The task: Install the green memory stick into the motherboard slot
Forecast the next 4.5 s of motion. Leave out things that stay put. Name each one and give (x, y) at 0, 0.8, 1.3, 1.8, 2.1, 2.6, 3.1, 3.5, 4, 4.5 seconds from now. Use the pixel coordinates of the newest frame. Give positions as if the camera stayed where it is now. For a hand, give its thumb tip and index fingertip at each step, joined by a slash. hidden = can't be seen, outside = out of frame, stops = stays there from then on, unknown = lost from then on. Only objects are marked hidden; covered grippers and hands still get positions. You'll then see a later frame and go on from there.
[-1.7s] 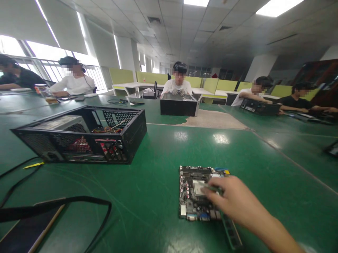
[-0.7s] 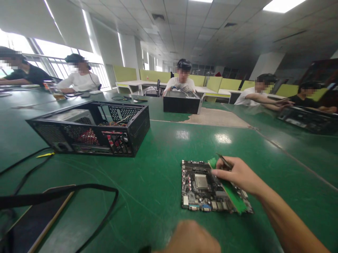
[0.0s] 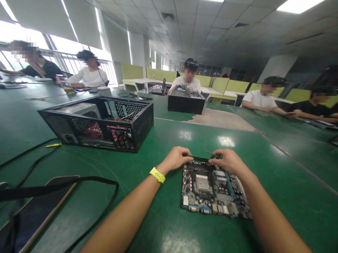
green memory stick: (201, 160) (199, 163) (198, 162) (201, 164) (200, 165) (200, 165) (226, 147) hidden hidden hidden
green memory stick: (212, 154) (210, 156) (210, 150) (175, 202) (173, 203) (174, 200) hidden hidden hidden (202, 168)
motherboard: (213, 189) (213, 189) (213, 189) (213, 189) (213, 189) (218, 192) (241, 162) (250, 153) (281, 163) (293, 162)
left hand: (193, 159)/(191, 160) (189, 162)/(188, 163) (190, 164)/(190, 160) (188, 164)/(189, 163) (188, 163)/(188, 164) (189, 165)/(188, 161) (182, 147)/(180, 148) (179, 145)/(178, 147) (173, 143)/(172, 146) (201, 172)/(202, 164)
right hand: (211, 161)/(212, 160) (212, 164)/(210, 163) (203, 163)/(206, 163) (182, 208)/(186, 199) (183, 208)/(183, 200) (182, 204)/(182, 197) (219, 166)/(224, 168) (253, 161)/(260, 167) (272, 165)/(286, 175) (206, 171)/(203, 176)

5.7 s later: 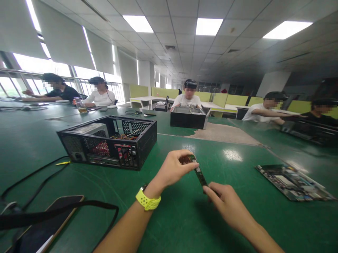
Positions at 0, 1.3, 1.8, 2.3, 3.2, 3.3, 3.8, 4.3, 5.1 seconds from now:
green memory stick: (199, 173) (213, 175) (217, 173) (224, 170) (222, 172) (223, 173) (222, 174) (223, 172) (230, 160)
left hand: (200, 165)/(195, 166) (199, 174)/(208, 167) (199, 174)/(200, 169) (197, 171)/(202, 160) (194, 168)/(195, 166) (193, 168)/(196, 165) (193, 166)/(196, 159) (195, 170)/(196, 158) (197, 163)/(198, 150)
right hand: (204, 188)/(211, 203) (233, 174)/(226, 179) (243, 181)/(240, 168) (252, 184)/(253, 170) (252, 185)/(254, 175) (254, 188)/(253, 178) (255, 195)/(252, 179) (255, 189)/(259, 171) (272, 191)/(283, 171)

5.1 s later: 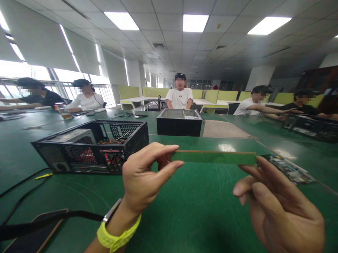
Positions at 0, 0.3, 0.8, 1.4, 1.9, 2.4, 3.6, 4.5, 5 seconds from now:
green memory stick: (213, 157) (215, 155) (203, 150) (243, 156) (206, 157) (256, 168) (247, 167) (256, 173) (190, 162)
left hand: (181, 163)/(180, 150) (181, 163)/(182, 149) (173, 157)/(158, 129) (215, 205)/(190, 156) (191, 182)/(157, 138) (231, 242)/(202, 173) outside/(188, 163) outside/(201, 179) (178, 183)/(151, 137)
right hand: (254, 184)/(263, 163) (253, 186)/(266, 157) (240, 210)/(253, 163) (284, 218)/(294, 148) (262, 212)/(260, 170) (315, 218)/(304, 152) (283, 219)/(300, 161) (286, 204)/(309, 159) (218, 237)/(231, 183)

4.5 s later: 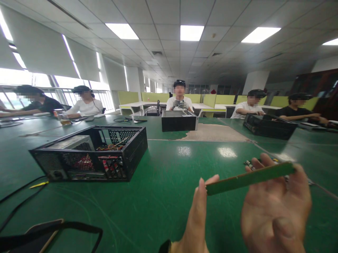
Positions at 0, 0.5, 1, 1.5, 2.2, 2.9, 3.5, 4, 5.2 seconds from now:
green memory stick: (250, 179) (186, 169) (254, 175) (189, 172) (232, 172) (235, 166) (195, 157) (223, 155) (198, 156)
left hand: outside/(199, 185) (174, 190)/(149, 144) outside/(209, 185) (179, 186)/(150, 144) (198, 184)/(197, 173) (200, 183)/(193, 166) (192, 177)/(174, 145) (208, 198)/(195, 160) (190, 179)/(172, 150)
right hand: (277, 208)/(297, 164) (215, 245)/(227, 189) (287, 215)/(299, 156) (238, 246)/(231, 195) (262, 171)/(271, 166) (263, 173)/(276, 156) (235, 174)/(215, 166) (258, 167)/(249, 147) (241, 170)/(233, 158)

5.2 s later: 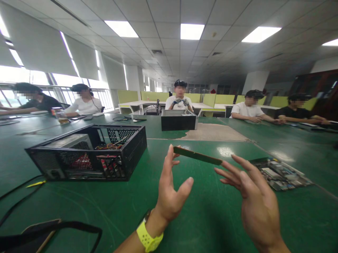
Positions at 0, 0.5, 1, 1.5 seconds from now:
green memory stick: (198, 156) (216, 154) (209, 210) (209, 210)
left hand: (189, 178)/(171, 149) (191, 186)/(186, 157) (198, 193)/(195, 167) (167, 157)/(169, 166)
right hand: (241, 170)/(232, 158) (253, 171)/(249, 150) (220, 189)/(224, 162) (198, 199)/(194, 193)

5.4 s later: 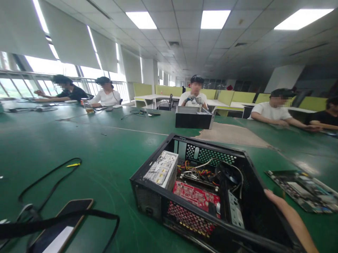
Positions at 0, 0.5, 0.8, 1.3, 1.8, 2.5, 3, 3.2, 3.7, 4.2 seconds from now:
green memory stick: (279, 192) (163, 149) (218, 210) (212, 208) (209, 205) (204, 206) (203, 206) (203, 208) (199, 205) (200, 206)
open black computer case: (209, 193) (121, 145) stops
right hand: (267, 207)/(260, 196) (154, 150)/(156, 156) (215, 187)/(204, 193) (220, 196)/(213, 199) (221, 195)/(220, 202) (212, 203)/(222, 213) (212, 203)/(222, 213) (211, 204)/(223, 215) (252, 184)/(255, 181) (291, 202)/(286, 195)

